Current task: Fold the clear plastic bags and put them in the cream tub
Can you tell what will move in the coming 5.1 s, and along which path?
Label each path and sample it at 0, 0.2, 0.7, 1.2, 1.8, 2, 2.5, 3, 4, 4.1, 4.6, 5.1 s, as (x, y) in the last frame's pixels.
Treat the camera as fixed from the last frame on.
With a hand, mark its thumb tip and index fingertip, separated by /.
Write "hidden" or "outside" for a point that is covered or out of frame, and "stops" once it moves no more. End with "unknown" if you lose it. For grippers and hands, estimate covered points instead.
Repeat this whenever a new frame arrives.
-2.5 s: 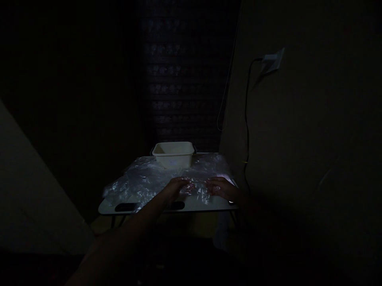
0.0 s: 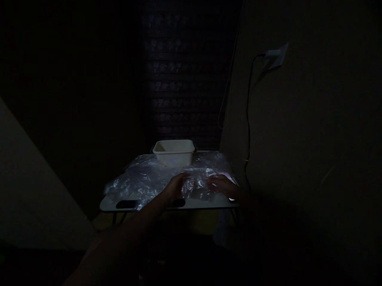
clear plastic bag: (198, 184) (201, 189) (197, 193) (193, 184) (195, 182) (197, 180) (200, 183) (199, 190) (202, 193) (202, 193) (201, 193) (198, 195)
left hand: (188, 173)/(192, 177) (181, 167)/(195, 179) (195, 190)/(196, 189) (188, 176)/(190, 175) (187, 179)/(188, 176) (186, 180)/(188, 176) (184, 181)/(187, 180) (190, 190)/(191, 183) (193, 204)/(193, 207) (192, 205)/(193, 207) (190, 208)/(194, 206) (193, 198)/(193, 196)
right hand: (208, 181)/(208, 182) (211, 184)/(211, 186) (207, 176)/(204, 182) (201, 181)/(201, 182) (207, 177)/(206, 176) (209, 177)/(206, 173) (213, 176)/(208, 173) (209, 182)/(209, 180) (211, 196)/(211, 187) (212, 195)/(211, 187) (213, 189)/(208, 179) (202, 204)/(200, 192)

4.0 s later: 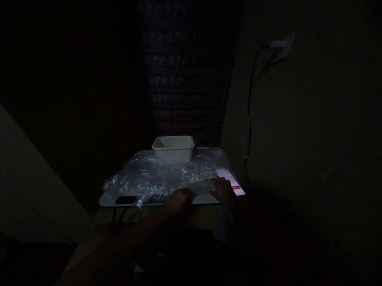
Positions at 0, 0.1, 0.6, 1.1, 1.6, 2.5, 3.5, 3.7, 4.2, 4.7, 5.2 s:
left hand: (192, 200)/(193, 203) (192, 201)/(193, 203) (190, 204)/(193, 202) (192, 194)/(193, 193) (192, 199)/(191, 188) (193, 198)/(190, 187) (194, 199)/(192, 188) (198, 204)/(195, 190) (193, 196)/(192, 194) (205, 202)/(208, 192) (197, 179)/(194, 183)
right hand: (211, 193)/(211, 184) (211, 191)/(211, 183) (213, 185)/(208, 175) (202, 200)/(199, 188) (192, 200)/(189, 188) (206, 187)/(205, 179) (211, 184)/(211, 186) (215, 182)/(215, 185) (211, 183)/(214, 199) (204, 180)/(206, 182) (203, 178)/(205, 179)

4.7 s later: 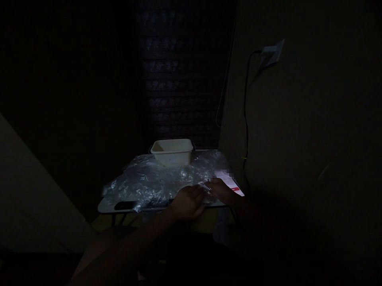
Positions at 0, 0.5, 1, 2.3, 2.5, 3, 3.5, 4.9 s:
clear plastic bag: (204, 191) (198, 187) (197, 184) (202, 193) (198, 193) (198, 194) (198, 194) (203, 198)
left hand: (204, 205)/(207, 195) (196, 182)/(193, 186) (192, 180)/(194, 178) (202, 205)/(198, 189) (205, 215)/(201, 190) (205, 215)/(201, 192) (205, 215)/(201, 193) (199, 203)/(201, 192)
right hand: (203, 183)/(205, 185) (202, 181)/(203, 182) (203, 181)/(203, 180) (207, 189)/(202, 181) (197, 199)/(194, 189) (198, 202)/(195, 190) (198, 202)/(196, 191) (203, 211)/(200, 190)

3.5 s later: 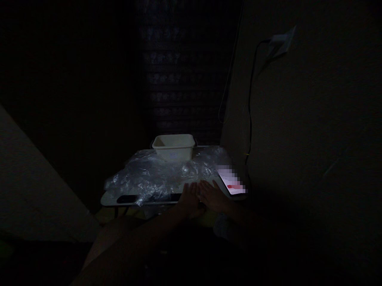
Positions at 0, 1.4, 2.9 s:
left hand: (206, 210)/(202, 188) (200, 198)/(202, 187) (200, 198)/(203, 188)
right hand: (199, 197)/(197, 186) (204, 206)/(201, 185) (205, 204)/(199, 185)

